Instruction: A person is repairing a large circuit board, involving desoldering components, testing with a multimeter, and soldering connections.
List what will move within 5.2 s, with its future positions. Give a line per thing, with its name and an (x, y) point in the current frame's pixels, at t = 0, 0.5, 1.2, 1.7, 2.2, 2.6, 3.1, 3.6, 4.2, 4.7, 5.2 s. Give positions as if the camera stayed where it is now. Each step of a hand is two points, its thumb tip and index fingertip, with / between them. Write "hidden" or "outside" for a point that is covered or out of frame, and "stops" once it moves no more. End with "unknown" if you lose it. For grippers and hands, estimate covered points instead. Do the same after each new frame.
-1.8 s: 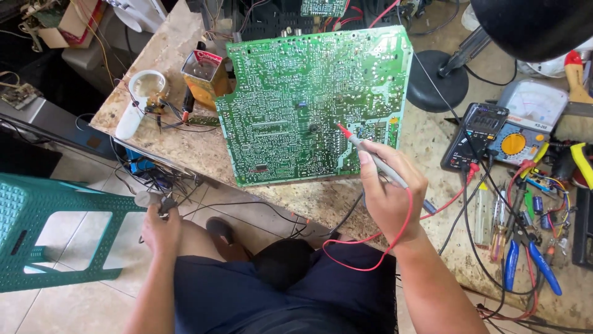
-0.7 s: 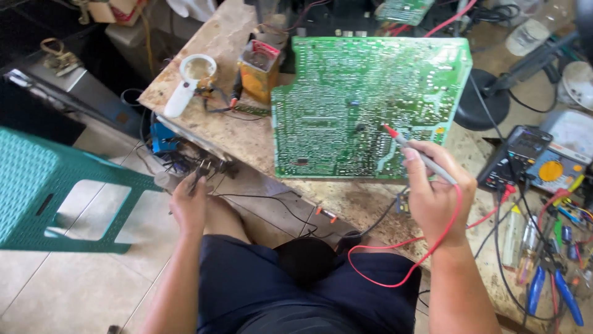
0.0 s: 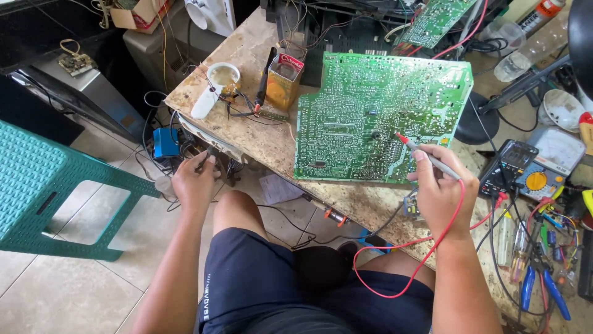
black power plug: (209, 156) (212, 151) (208, 150) (209, 150) (210, 152) (215, 195) (225, 207) stops
left hand: (211, 160)/(206, 152) (213, 158)/(207, 150) (209, 151)/(205, 149) (211, 153)/(206, 152) (210, 154)/(209, 156) (218, 196)/(213, 196) (229, 217)/(222, 205) (225, 219)/(217, 205) stops

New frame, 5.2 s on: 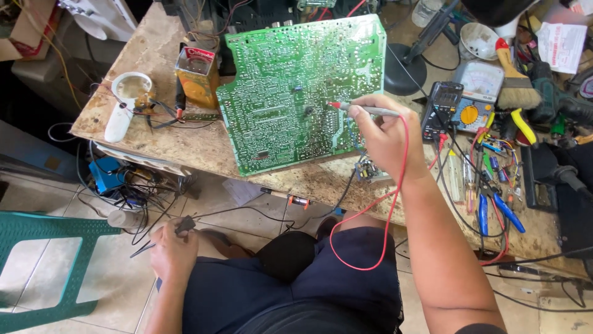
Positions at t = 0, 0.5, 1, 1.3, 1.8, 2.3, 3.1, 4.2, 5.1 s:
red and grey multimeter probe: (363, 109) (367, 106) (367, 96) (369, 97) (369, 95) (368, 95) (369, 96) (381, 94) (376, 109)
black power plug: (184, 225) (185, 224) (183, 225) (183, 224) (184, 224) (183, 224) (183, 225) (174, 226) (176, 216)
left hand: (188, 236)/(182, 223) (193, 233)/(180, 228) (191, 234)/(177, 227) (189, 234)/(178, 224) (188, 233)/(179, 222) (190, 233)/(178, 224) (186, 235)/(179, 221) (178, 233)/(170, 229) (182, 220)/(174, 229)
right hand: (353, 109)/(350, 113) (358, 110)/(352, 105) (362, 102)/(356, 98) (354, 99)/(354, 103) (355, 98)/(356, 102) (361, 101)/(356, 96) (356, 96)/(355, 102) (379, 97)/(373, 88) (372, 108)/(368, 107)

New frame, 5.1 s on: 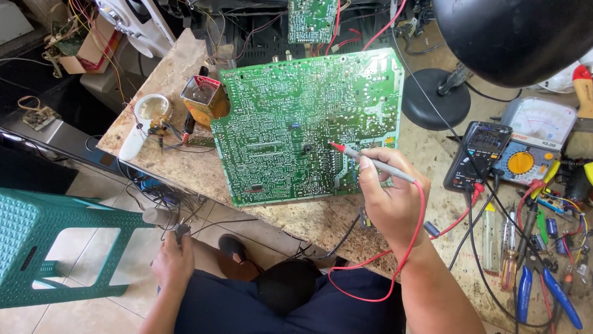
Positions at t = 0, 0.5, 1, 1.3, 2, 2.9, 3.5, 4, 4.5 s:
black power plug: (183, 230) (182, 231) (186, 234) (187, 236) (161, 220) (156, 205) (207, 155) (196, 131) (176, 147)
small narrow circuit board: (197, 142) (197, 142) (197, 142) (197, 142) (197, 142) (197, 142) (200, 146) (202, 150) (192, 158)
left hand: (186, 235)/(180, 242) (186, 236)/(179, 243) (187, 241)/(180, 240) (188, 243)/(181, 245) (170, 218)/(164, 214) (154, 209)/(157, 210) (181, 159)/(193, 143) (175, 144)/(182, 126) (183, 163)/(175, 148)

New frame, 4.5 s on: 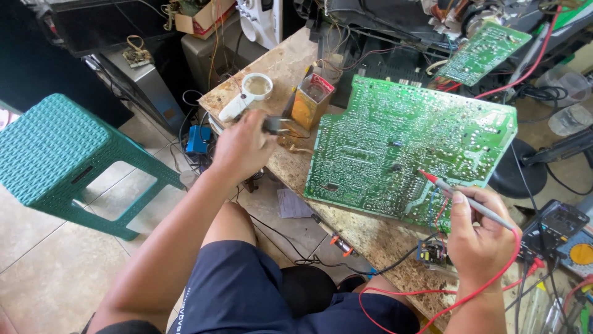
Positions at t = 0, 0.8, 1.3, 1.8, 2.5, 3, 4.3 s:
red and grey multimeter probe: (465, 199) (457, 198) (452, 198) (460, 200) (469, 206) (558, 307) (532, 332)
black power plug: (271, 124) (233, 172) (241, 169) (245, 168) (226, 180) (259, 259) (266, 247)
left hand: (272, 140)/(268, 125) (233, 173)/(231, 170) (242, 169)/(239, 167) (247, 169)/(242, 167) (223, 181)/(222, 182) (264, 265)/(261, 247) (256, 225)/(249, 213)
right hand: (462, 195)/(458, 192) (456, 190)/(453, 189) (453, 190)/(448, 191) (452, 196)/(450, 193) (453, 195)/(442, 198) (531, 290)/(530, 277) (519, 329)/(523, 326)

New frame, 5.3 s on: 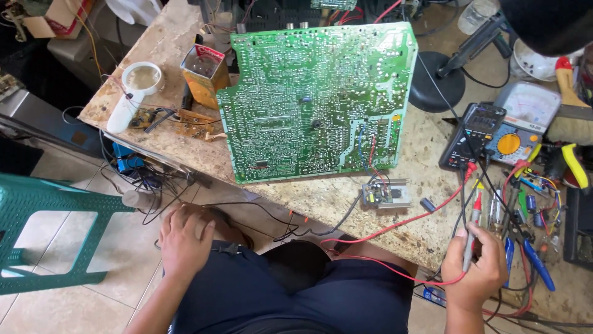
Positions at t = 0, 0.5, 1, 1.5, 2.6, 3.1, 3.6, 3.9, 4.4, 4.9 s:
red and grey multimeter probe: (473, 230) (474, 231) (473, 230) (476, 228) (460, 236) stops
large green circuit board: (317, 102) (317, 102) (317, 102) (317, 102) (318, 108) (333, 140) (332, 186) (335, 187) (334, 177) (341, 133)
left hand: (212, 224)/(201, 216) (212, 225)/(201, 216) (213, 224)/(202, 217) (213, 224)/(202, 214) (235, 160)/(228, 142) (220, 172)/(220, 174) (230, 203)/(242, 194) (225, 203)/(242, 198) (231, 200)/(243, 193) (225, 170)/(226, 170)
right hand: (467, 232)/(471, 225) (465, 231)/(470, 226) (465, 231)/(470, 225) (465, 230)/(469, 224) (416, 98)/(412, 72) (474, 134)/(442, 116) (492, 181)/(476, 160) (498, 203)/(484, 198) (492, 183)/(460, 168) (462, 121)/(439, 95)

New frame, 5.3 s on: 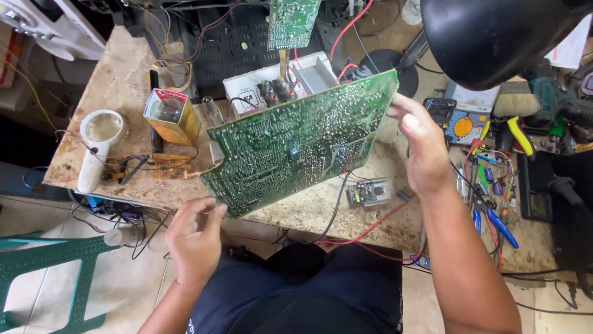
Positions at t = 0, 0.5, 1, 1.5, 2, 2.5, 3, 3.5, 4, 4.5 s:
red and grey multimeter probe: (424, 237) (424, 237) (424, 237) (424, 237) (437, 212) (433, 221) stops
large green circuit board: (301, 148) (285, 124) stops
left hand: (223, 207)/(216, 201) (210, 181)/(198, 169) (198, 217)/(186, 208) (210, 253)/(202, 251) (206, 251)/(200, 249) (209, 250)/(202, 250) (209, 251)/(201, 250) (208, 251)/(201, 250) (195, 248)/(193, 249) (122, 233)/(109, 230)
right hand: (407, 120)/(390, 92) (377, 85)/(365, 67) (431, 162)/(432, 141) (446, 212)/(455, 198) (427, 216)/(436, 200) (366, 218)/(370, 169) (373, 219)/(372, 179) (371, 210)/(372, 167) (503, 194)/(479, 200) (469, 210)/(483, 204)

